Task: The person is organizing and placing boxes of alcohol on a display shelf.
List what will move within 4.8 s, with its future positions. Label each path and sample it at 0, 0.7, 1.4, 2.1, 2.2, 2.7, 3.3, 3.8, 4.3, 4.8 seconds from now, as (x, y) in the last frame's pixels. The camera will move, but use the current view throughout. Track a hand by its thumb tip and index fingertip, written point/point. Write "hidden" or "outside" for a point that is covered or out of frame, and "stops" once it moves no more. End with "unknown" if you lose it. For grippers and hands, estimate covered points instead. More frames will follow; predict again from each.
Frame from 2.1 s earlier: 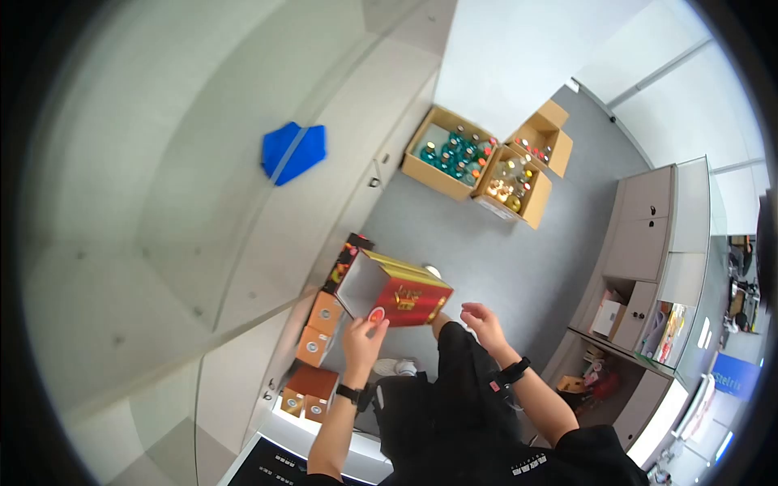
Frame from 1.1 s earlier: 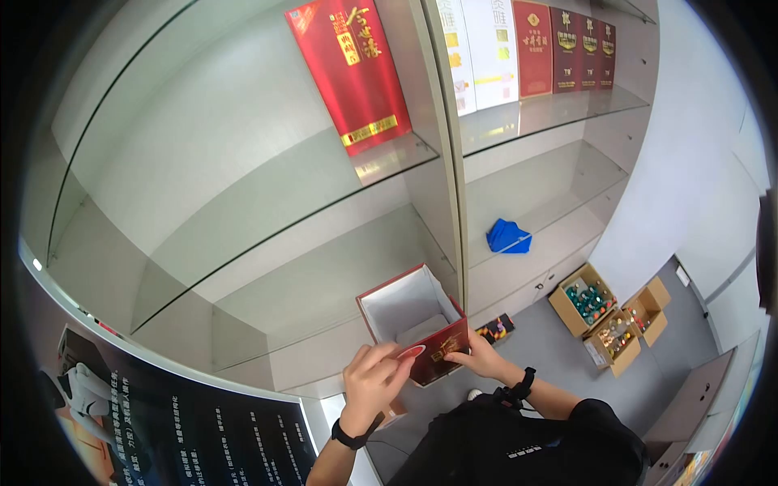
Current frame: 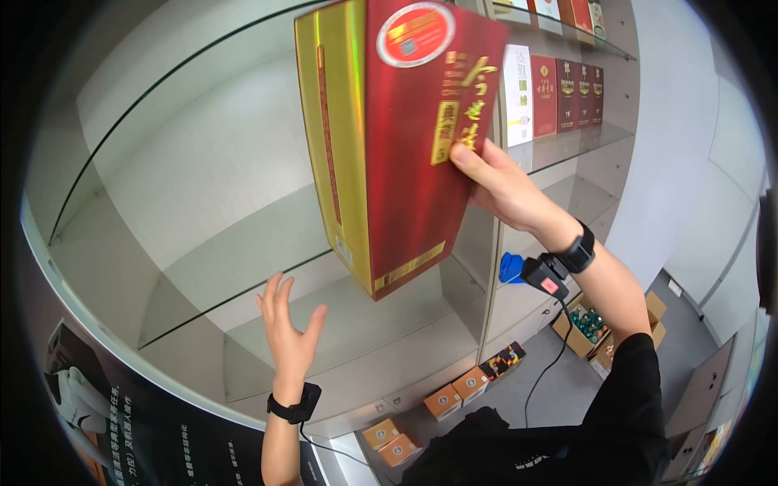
red and gold liquor box: (395, 146) (359, 132) (352, 128) (356, 116) (356, 115) (355, 115) (354, 117) stops
left hand: (323, 309)/(292, 280) (307, 283)/(282, 258) (309, 286)/(279, 258) (311, 292)/(279, 259) (312, 293)/(280, 259) unknown
right hand: (460, 141)/(433, 135) (376, 121)/(394, 108) (368, 187)/(333, 160) (363, 170)/(337, 148) (362, 168)/(336, 147) (361, 166)/(336, 147) (359, 166)/(335, 145) (348, 196)/(336, 151) (472, 342)/(471, 337) (536, 376)/(529, 381)

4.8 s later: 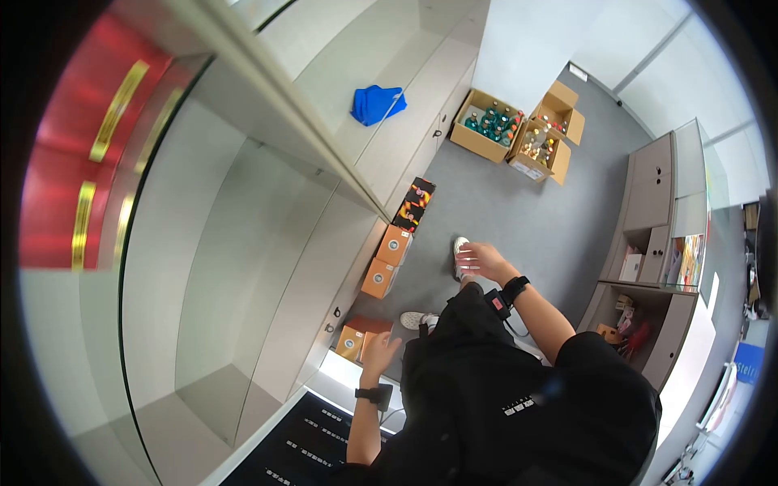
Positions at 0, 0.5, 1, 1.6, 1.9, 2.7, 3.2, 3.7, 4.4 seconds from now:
black holographic liquor box: (421, 193) (421, 193) (421, 193) (429, 193) (446, 197) (404, 301) (368, 350) (295, 342) hidden
left hand: (400, 339)/(389, 334) (416, 282)/(398, 272) (431, 205)/(414, 190) (437, 203)/(417, 185) (453, 206)/(430, 188) (396, 341)/(356, 296) (374, 393)/(319, 364) (305, 406)/(279, 400) (312, 416)/(290, 413)
right hand: (464, 244)/(459, 249) (485, 264)/(477, 272) (509, 264)/(499, 270) (510, 256)/(500, 261) (499, 257)/(492, 261) (432, 317)/(426, 269) (407, 356)/(385, 311) (357, 406)/(339, 381) unknown

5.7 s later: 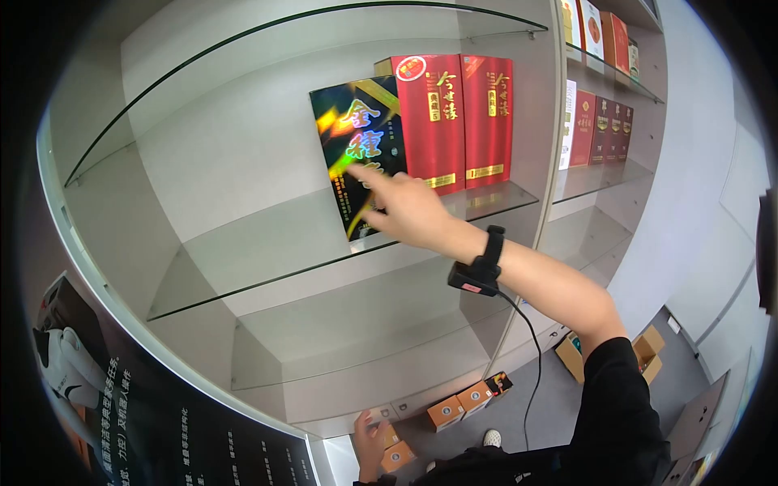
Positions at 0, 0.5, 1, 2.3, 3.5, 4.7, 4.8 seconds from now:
left hand: (386, 424)/(368, 411) (383, 428)/(364, 416) (377, 429)/(360, 418) (383, 433)/(364, 421) (505, 406)/(494, 398) (507, 394)/(505, 375) (513, 394)/(509, 375)
right hand: (370, 214)/(355, 169) (359, 201)/(329, 177) (357, 191)/(338, 176) (356, 202)/(336, 175) (542, 433)/(536, 437) (551, 454)/(543, 454) (547, 453)/(540, 453)

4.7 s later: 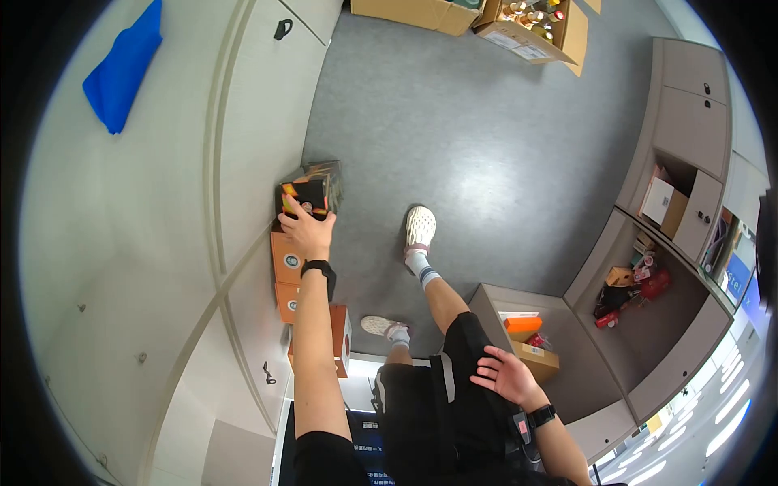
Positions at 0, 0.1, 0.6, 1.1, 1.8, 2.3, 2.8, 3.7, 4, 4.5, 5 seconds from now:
black holographic liquor box: (311, 194) (313, 202) (352, 458) outside outside hidden hidden hidden hidden hidden hidden
left hand: (330, 214)/(286, 196) (335, 221)/(290, 204) (353, 467)/(299, 461) outside outside outside outside outside stops
right hand: (503, 351)/(487, 349) (493, 359)/(479, 356) (406, 466)/(423, 441) outside outside unknown

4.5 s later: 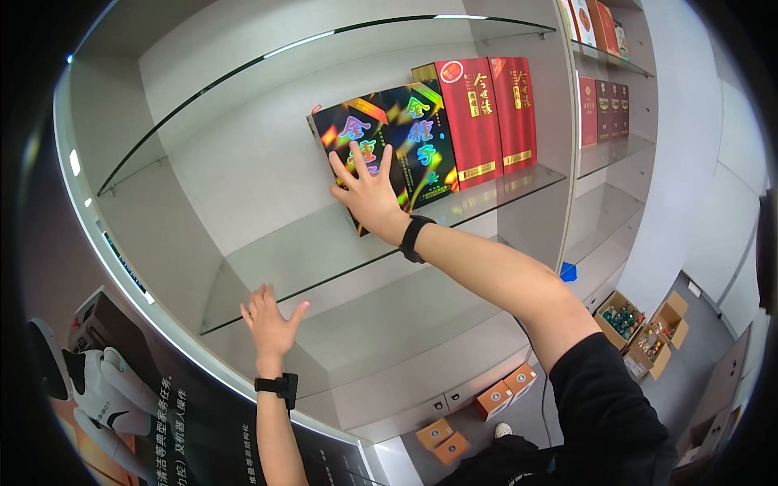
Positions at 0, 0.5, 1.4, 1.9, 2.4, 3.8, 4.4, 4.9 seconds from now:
orange and white liquor box: (520, 380) (520, 380) (520, 380) (520, 380) (520, 380) (524, 377) (529, 378) (537, 388)
right hand: (351, 198)/(342, 188) (348, 195)/(339, 185) (345, 205)/(329, 187) (473, 331)/(472, 307) (573, 403)/(570, 408) (574, 427)/(565, 432) (569, 426)/(561, 432) (552, 422)/(555, 422)

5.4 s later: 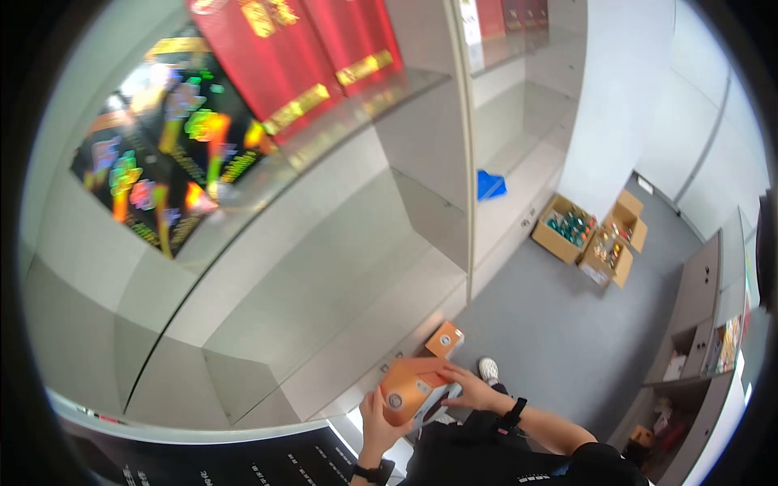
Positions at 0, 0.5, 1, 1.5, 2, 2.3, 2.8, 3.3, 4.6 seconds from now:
orange and white liquor box: (416, 391) (373, 414) (340, 429) (324, 445) (288, 460) (197, 464) hidden (63, 358) (80, 294)
left hand: (412, 423)/(378, 388) (376, 448)/(336, 408) (332, 452)/(298, 414) (282, 447)/(251, 417) (264, 479)/(232, 457) outside/(167, 478) unknown
right hand: (443, 404)/(440, 371) (411, 423)/(391, 369) (386, 430)/(370, 384) (361, 434)/(350, 410) (333, 448)/(320, 419) (260, 453)/(239, 400) unknown

